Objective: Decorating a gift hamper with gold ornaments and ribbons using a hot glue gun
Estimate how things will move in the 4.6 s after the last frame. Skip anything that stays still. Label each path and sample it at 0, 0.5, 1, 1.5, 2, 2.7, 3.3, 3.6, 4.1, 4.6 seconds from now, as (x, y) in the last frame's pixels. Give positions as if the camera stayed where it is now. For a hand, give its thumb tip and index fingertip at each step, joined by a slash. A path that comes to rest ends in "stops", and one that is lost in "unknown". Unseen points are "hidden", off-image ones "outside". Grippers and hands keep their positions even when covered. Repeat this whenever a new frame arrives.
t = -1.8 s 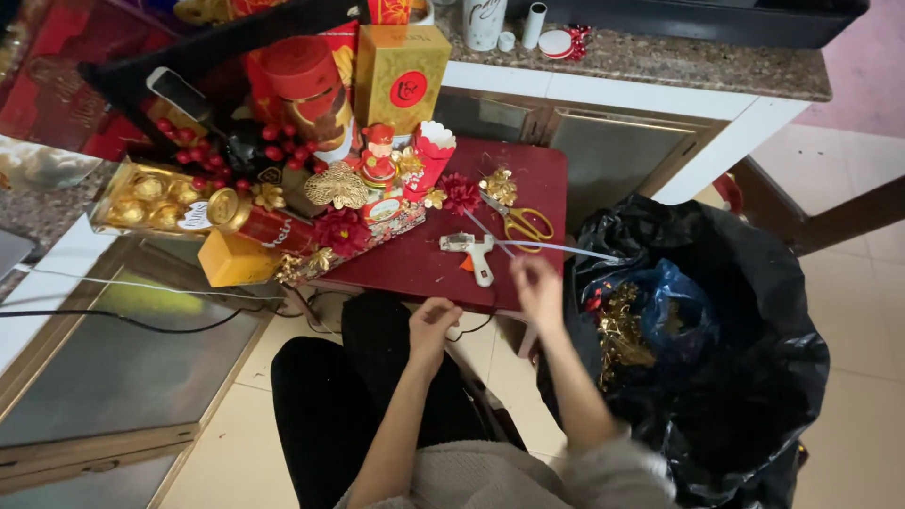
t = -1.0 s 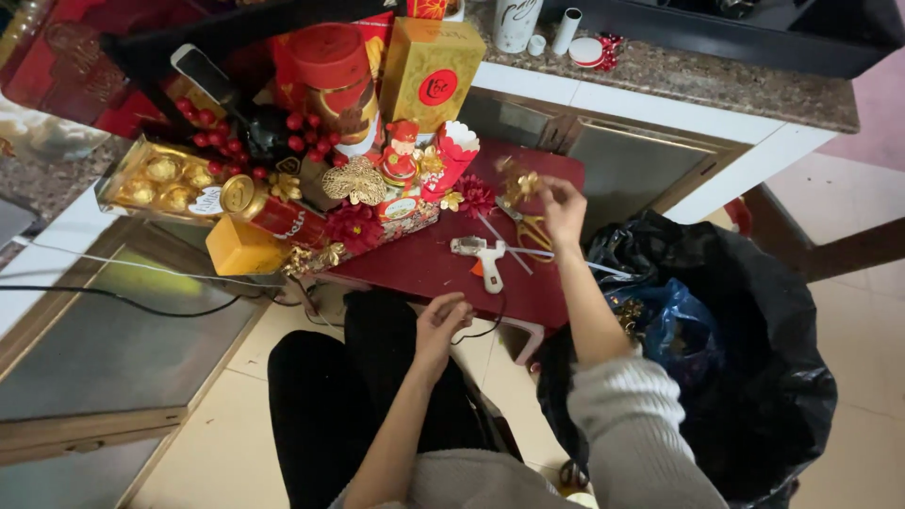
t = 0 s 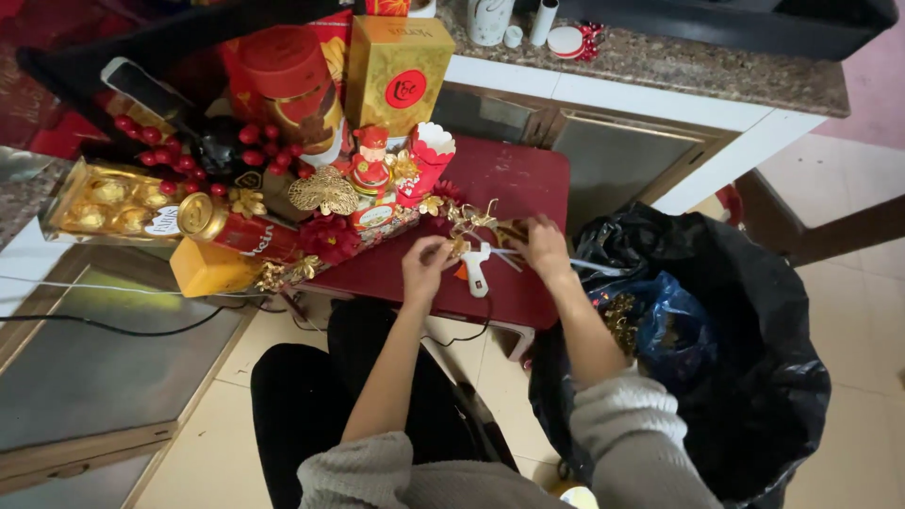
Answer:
yellow-handled scissors: (513, 232) (554, 189) (543, 274) (515, 269) (518, 268) (516, 267) (521, 249) (509, 214) (486, 233) (486, 233)
gold flower sprig: (471, 226) (485, 197) (474, 217) (483, 223) (485, 223) (488, 219) (472, 212) stops
small gold flower: hidden hidden hidden hidden hidden hidden (458, 236) (422, 302) (384, 308) (379, 314)
left hand: (448, 245)/(444, 238) (450, 237)/(446, 231) (455, 218)/(450, 216) (459, 225)/(457, 218) (460, 224)/(458, 216) (459, 223)/(460, 215) (453, 237)/(452, 229) (419, 307)/(414, 300) (383, 310)/(373, 307) (375, 315)/(367, 305)
right hand: (514, 244)/(524, 227) (559, 215)/(581, 189) (544, 272)/(536, 283) (505, 270)/(514, 290) (515, 265)/(516, 294) (509, 275)/(515, 294) (512, 264)/(517, 270) (511, 228)/(524, 222) (389, 309)/(386, 295) (386, 316)/(383, 305)

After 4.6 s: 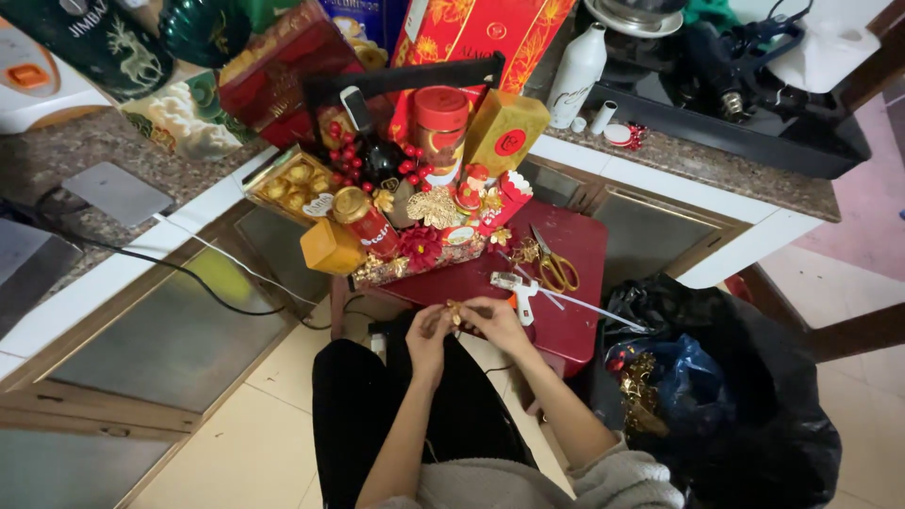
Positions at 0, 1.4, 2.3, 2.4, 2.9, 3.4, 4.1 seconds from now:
small gold flower: (454, 312) (315, 242) (328, 219) (324, 221) (309, 228) stops
left hand: (448, 315)/(441, 306) (315, 251)/(310, 250) (328, 225)/(320, 223) (322, 230)/(314, 228) (308, 234)/(296, 230) (314, 234)/(301, 229) (308, 235)/(304, 233)
right hand: (463, 312)/(461, 304) (415, 329)/(415, 321) (414, 331)/(413, 326) (415, 331)/(413, 327) (415, 330)/(413, 327) (418, 327)/(416, 324) (440, 295)/(455, 277)

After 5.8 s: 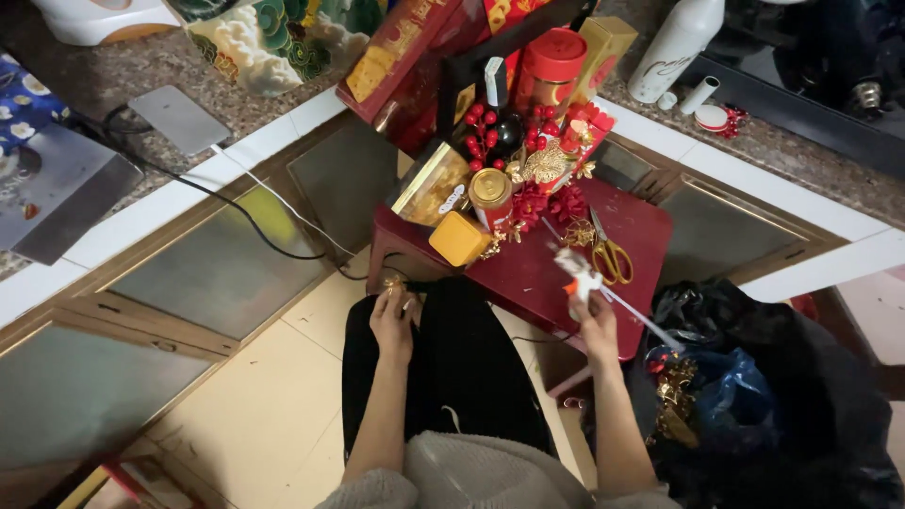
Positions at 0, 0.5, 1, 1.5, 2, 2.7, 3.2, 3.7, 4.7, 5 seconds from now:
white hot glue gun: (580, 274) (542, 277) (477, 264) (473, 266) (478, 262) (479, 252) (476, 262) (508, 283) (577, 284) (612, 299)
small gold flower: (394, 283) (401, 284) (406, 281) (407, 280) (406, 280) (405, 280) (405, 266) (432, 239) (425, 236) (414, 239)
left hand: (398, 288)/(397, 287) (404, 288)/(403, 289) (407, 289)/(407, 289) (408, 286)/(407, 285) (407, 286)/(406, 285) (406, 287)/(405, 286) (400, 273)/(394, 270) (428, 245)/(418, 248) (429, 239)/(405, 237) (386, 258)/(375, 250)
right hand: (570, 293)/(581, 290) (531, 303)/(522, 296) (463, 279)/(479, 310) (458, 282)/(486, 288) (465, 278)/(478, 307) (467, 266)/(482, 301) (457, 280)/(488, 309) (497, 298)/(488, 310) (574, 292)/(552, 301) (616, 303)/(592, 307)

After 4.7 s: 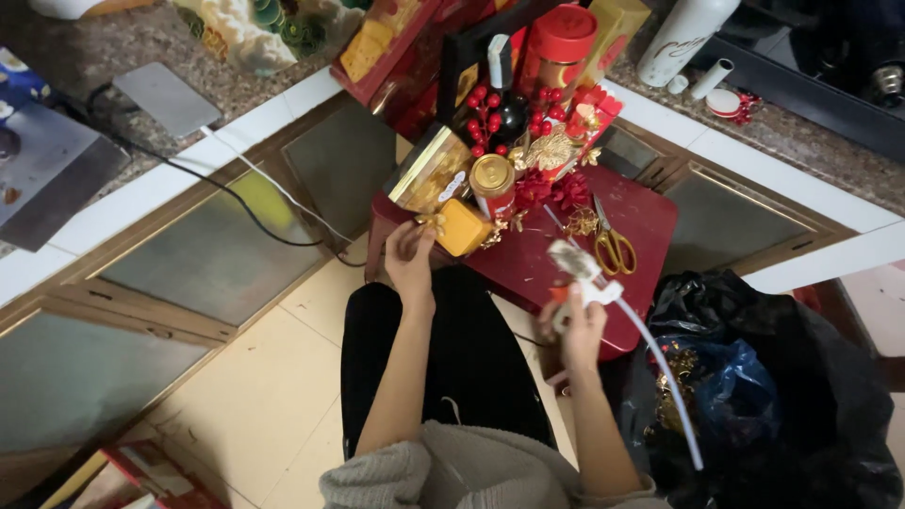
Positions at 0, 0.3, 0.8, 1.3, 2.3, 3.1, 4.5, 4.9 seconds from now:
white hot glue gun: (584, 274) (618, 290) (584, 278) (612, 291) stops
small gold flower: (430, 223) (378, 168) stops
red and gold gift hamper: (502, 117) (502, 117) (502, 117) (502, 117) (467, 115) (493, 112) stops
gold filigree fan-shaped leaf: hidden hidden hidden hidden hidden hidden (785, 406) (779, 380)
left hand: (434, 227)/(410, 224) (390, 245)/(379, 237) (397, 285)/(404, 281) (467, 266)/(481, 268) (411, 246)/(416, 250) (662, 400)/(661, 394) (666, 410)/(664, 405) (644, 359)/(644, 371)
right hand: (580, 282)/(558, 291) (622, 294)/(597, 299) (586, 292)/(591, 291) (574, 206)/(584, 186) (563, 211)/(578, 183) (719, 424)/(720, 400) (772, 417)/(798, 399) (770, 388)/(786, 386)

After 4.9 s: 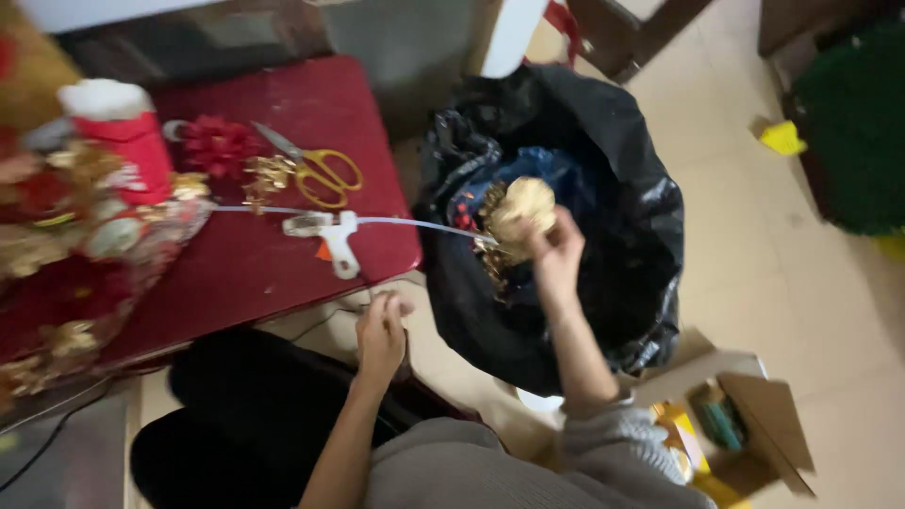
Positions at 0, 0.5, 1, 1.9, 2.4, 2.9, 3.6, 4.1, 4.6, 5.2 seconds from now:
gold filigree fan-shaped leaf: (522, 212) (288, 306) (175, 362) outside outside outside outside outside outside outside
left hand: (395, 297)/(405, 306) (269, 339)/(266, 339) (180, 371)/(179, 360) (217, 364)/(221, 351) (216, 365)/(223, 350) (215, 364)/(221, 349) (209, 366)/(216, 351) (205, 371)/(211, 355) (200, 374)/(208, 358) (197, 372)/(206, 356)
right hand: (519, 226)/(530, 212) (296, 321)/(294, 305) (199, 397)/(175, 374) outside outside outside outside outside outside outside

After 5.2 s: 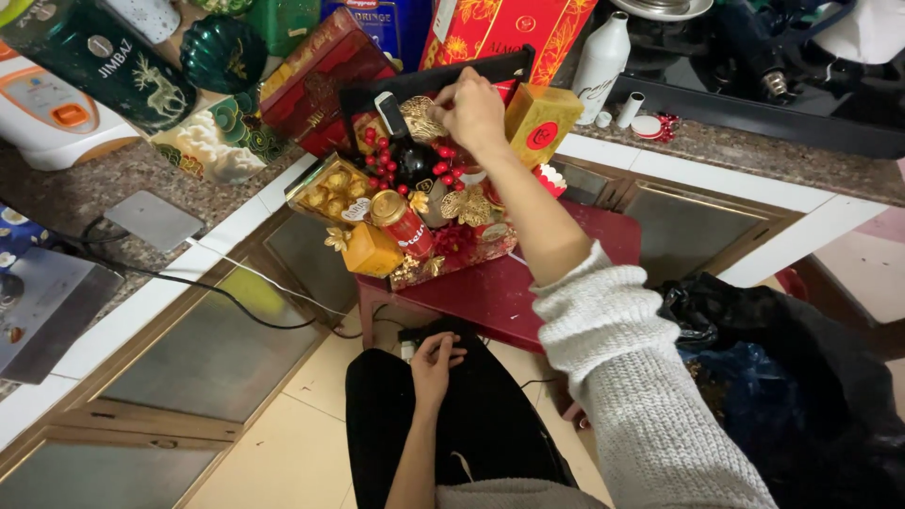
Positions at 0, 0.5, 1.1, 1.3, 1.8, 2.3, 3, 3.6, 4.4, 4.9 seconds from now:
white hot glue gun: (570, 309) (570, 309) (570, 309) (570, 309) (574, 308) (551, 347) (549, 351) (553, 352) (566, 354) (569, 319)
gold filigree fan-shaped leaf: (421, 117) (460, 101) (503, 334) (505, 344) (494, 343) (487, 340) (489, 341) (490, 344) (484, 343) (482, 341)
left hand: (447, 340)/(452, 335) (445, 341)/(449, 336) (498, 347)/(488, 326) (497, 353)/(487, 338) (490, 350)/(474, 338) (486, 346)/(469, 333) (487, 346)/(472, 333) (487, 349)/(472, 334) (482, 351)/(466, 335) (477, 348)/(464, 332)
right hand: (433, 114)/(437, 112) (483, 109)/(481, 104) (522, 342)/(520, 341) (517, 360)/(518, 353) (562, 329)/(584, 328) (543, 361)/(550, 394) (544, 371)/(553, 400) (546, 371)/(557, 400) (558, 372)/(568, 405) (561, 321)/(562, 338)

